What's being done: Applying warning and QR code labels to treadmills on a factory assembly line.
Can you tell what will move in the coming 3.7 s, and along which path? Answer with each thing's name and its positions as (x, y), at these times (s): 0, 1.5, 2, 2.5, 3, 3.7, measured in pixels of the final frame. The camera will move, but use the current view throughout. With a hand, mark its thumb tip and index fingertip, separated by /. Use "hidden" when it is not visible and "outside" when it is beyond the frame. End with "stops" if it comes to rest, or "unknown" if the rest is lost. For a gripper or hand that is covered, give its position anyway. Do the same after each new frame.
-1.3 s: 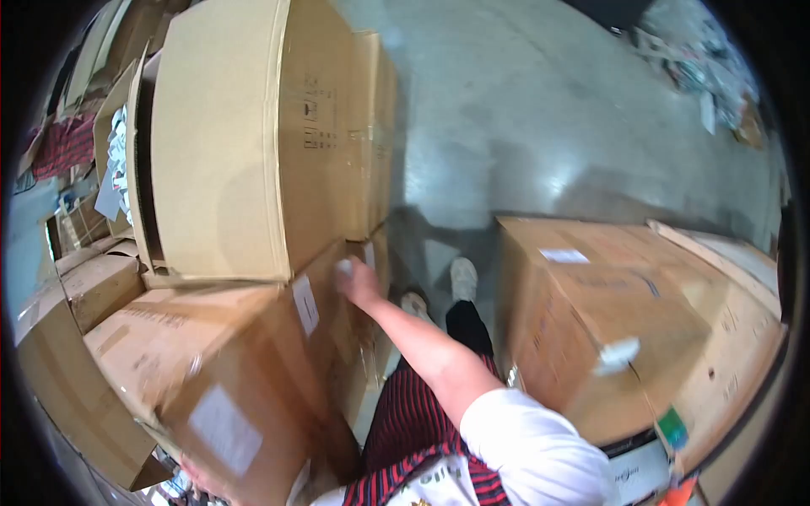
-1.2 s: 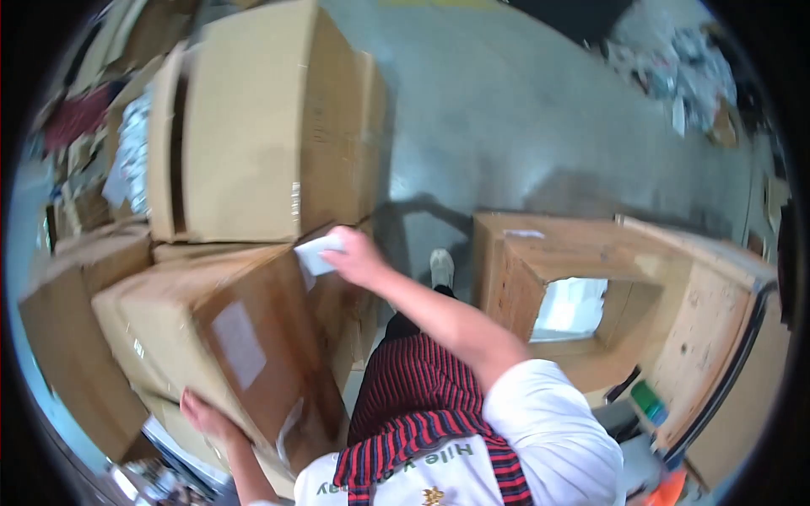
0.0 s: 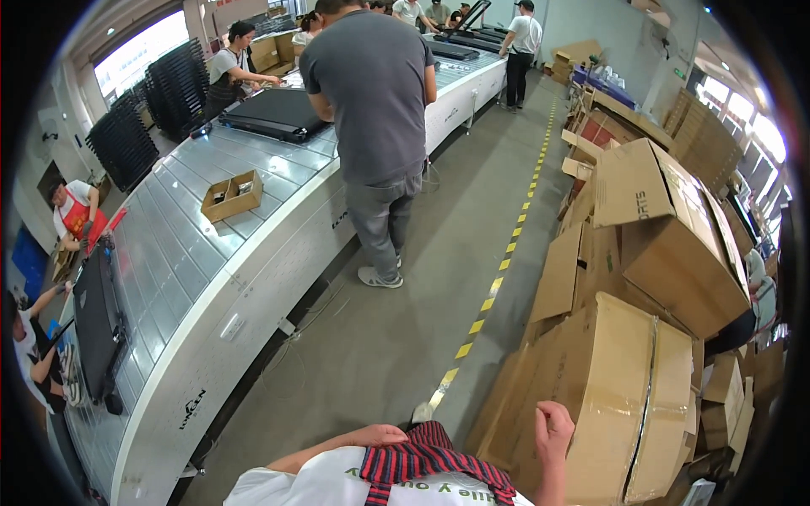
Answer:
left hand: (404, 437)/(409, 438) (492, 135)/(490, 139) (474, 95)/(473, 98) (474, 80)/(472, 80) (462, 76)/(458, 73) (468, 76)/(464, 75)
right hand: (546, 411)/(548, 406) (534, 167)/(536, 170) (506, 118)/(506, 120) (484, 80)/(485, 79) (467, 74)/(466, 70) (466, 73)/(465, 71)

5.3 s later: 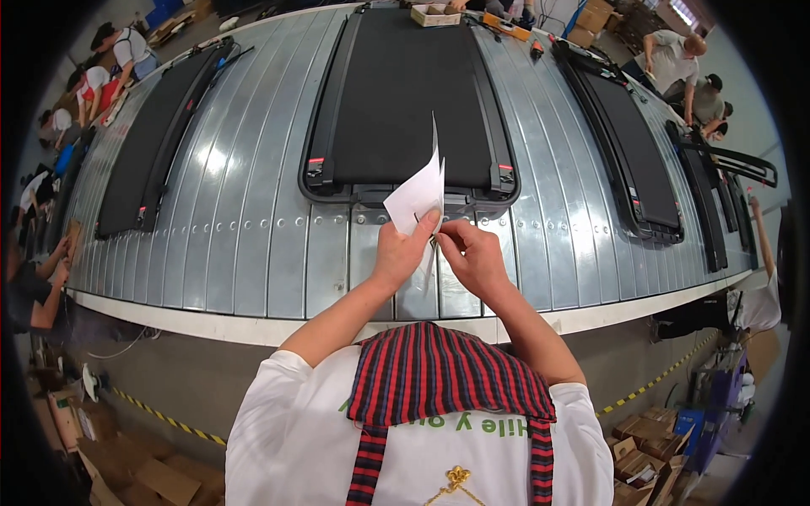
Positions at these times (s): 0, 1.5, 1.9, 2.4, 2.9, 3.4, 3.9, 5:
bunch of warning and QR label sheets: (420, 202) (516, 217) (464, 236) (461, 193) (467, 187) stops
red and black warning label: hidden hidden (553, 205) (504, 152) (498, 153) (498, 154) (499, 154) (508, 143)
left hand: (434, 214)/(434, 217) (513, 227)/(507, 219) (455, 235)/(456, 227) (470, 193)/(470, 189) (476, 183)/(481, 179) stops
right hand: (442, 239)/(444, 231) (528, 228)/(529, 221) (554, 210)/(552, 210) (508, 156)/(509, 162) (502, 157)/(505, 163) (501, 158)/(505, 162) (502, 158)/(506, 163) (511, 149)/(512, 153)

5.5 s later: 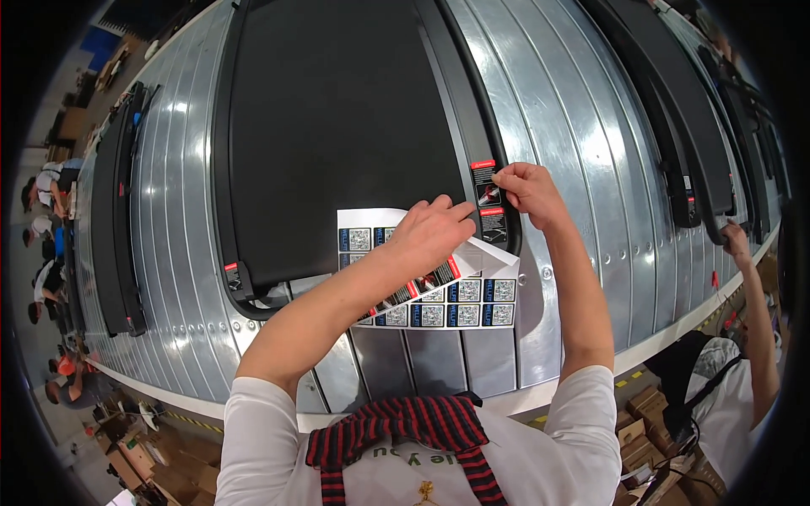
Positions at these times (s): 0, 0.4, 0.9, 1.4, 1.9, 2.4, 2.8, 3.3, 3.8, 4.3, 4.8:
bunch of warning and QR label sheets: (428, 276) (427, 277) (428, 277) (421, 280) (288, 403) (206, 455) (176, 462) (186, 473) (198, 480) (189, 422) (177, 417)
blue and white QR code label: hidden hidden hidden hidden hidden hidden hidden hidden hidden (188, 460) (200, 448)
left hand: (447, 240)/(456, 234) (451, 237)/(459, 231) (449, 239)/(459, 235) (438, 239)/(440, 231) (254, 406)/(261, 377) (184, 443)/(179, 428) (172, 461)/(173, 453) (177, 465)/(175, 456) (190, 474)/(189, 468) (167, 406)/(166, 395) (183, 409)/(185, 396)
right hand: (495, 177)/(498, 182) (494, 174)/(498, 179) (491, 189)/(511, 181) (501, 151)/(532, 131) (318, 372)/(317, 308) (198, 438)/(174, 436) (180, 458)/(165, 464) (177, 458)/(162, 458) (192, 472)/(181, 468) (195, 461)/(191, 457) (177, 435)/(169, 435)

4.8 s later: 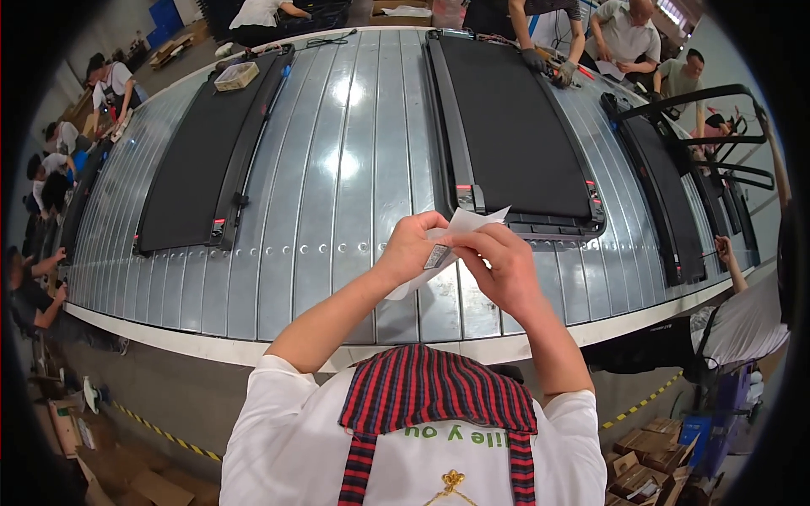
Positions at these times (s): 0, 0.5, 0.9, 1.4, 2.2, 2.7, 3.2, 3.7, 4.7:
bunch of warning and QR label sheets: (445, 247) (414, 283) (378, 283) (403, 245) (405, 236) stops
blue and white QR code label: (529, 241) (504, 260) (496, 194) (460, 176) stops
left hand: (458, 240)/(449, 237) (420, 259)/(411, 253) (402, 251)/(400, 245) (435, 223)/(431, 221) (440, 215)/(436, 213) (445, 210)/(441, 207) stops
right hand: (460, 254)/(462, 244) (510, 265)/(511, 262) (500, 198)/(502, 202) (466, 181)/(468, 184) stops

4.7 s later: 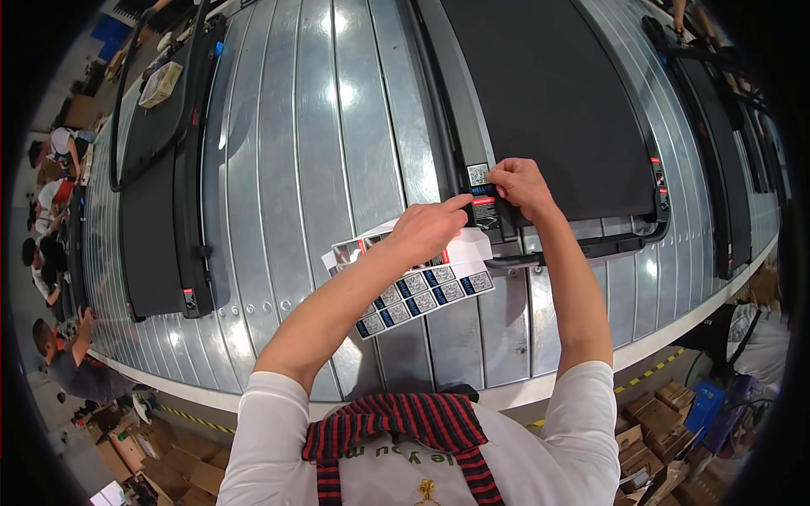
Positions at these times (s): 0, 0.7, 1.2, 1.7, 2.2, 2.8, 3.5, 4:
bunch of warning and QR label sheets: (410, 277) (409, 270) (374, 356) (228, 401) (199, 437) (159, 410) (155, 378) (145, 376)
left hand: (455, 232)/(451, 228) (458, 228)/(458, 224) (363, 341)/(360, 337) (222, 401)/(223, 389) (181, 432)/(181, 409) (153, 416)/(162, 400) (142, 377)/(149, 363) (135, 359)/(148, 349)
right hand: (492, 178)/(494, 182) (495, 179)/(498, 178) (467, 186)/(480, 168) (297, 374)/(283, 321) (180, 425)/(174, 411) (168, 415)/(166, 409) (167, 378)/(166, 373) (142, 384)/(136, 382)

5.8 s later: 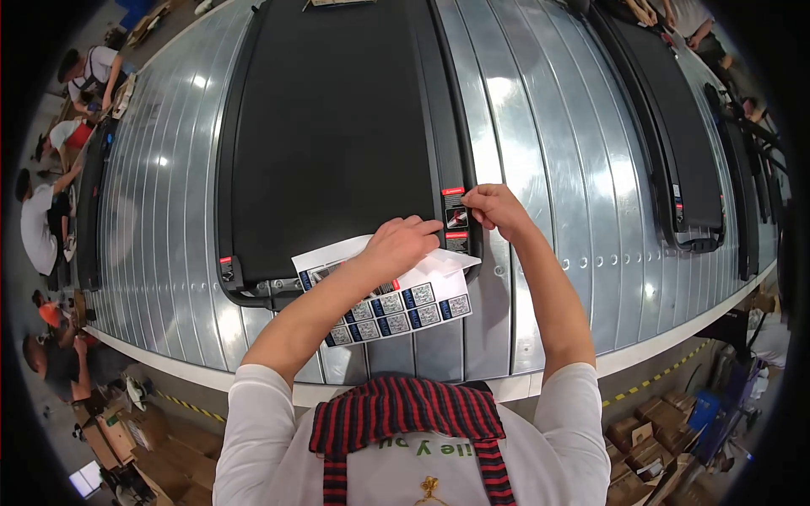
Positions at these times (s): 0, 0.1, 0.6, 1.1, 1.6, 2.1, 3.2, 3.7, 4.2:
bunch of warning and QR label sheets: (386, 291) (388, 291) (387, 291) (387, 290) (387, 293) (387, 293) (388, 291) (333, 284) (214, 351)
left hand: (421, 254)/(426, 249) (420, 255)/(428, 247) (422, 254)/(430, 248) (429, 252)/(433, 248) (422, 253)/(431, 247) (424, 252)/(432, 247) (432, 250)/(438, 245) (308, 282)/(317, 268) (191, 357)/(199, 329)
right hand: (465, 199)/(467, 207) (466, 199)/(468, 207) (465, 199)/(469, 206) (466, 199)/(470, 205) (464, 200)/(468, 205) (467, 198)/(470, 204) (461, 202)/(497, 163) (426, 240)/(404, 229) (240, 348)/(241, 339)

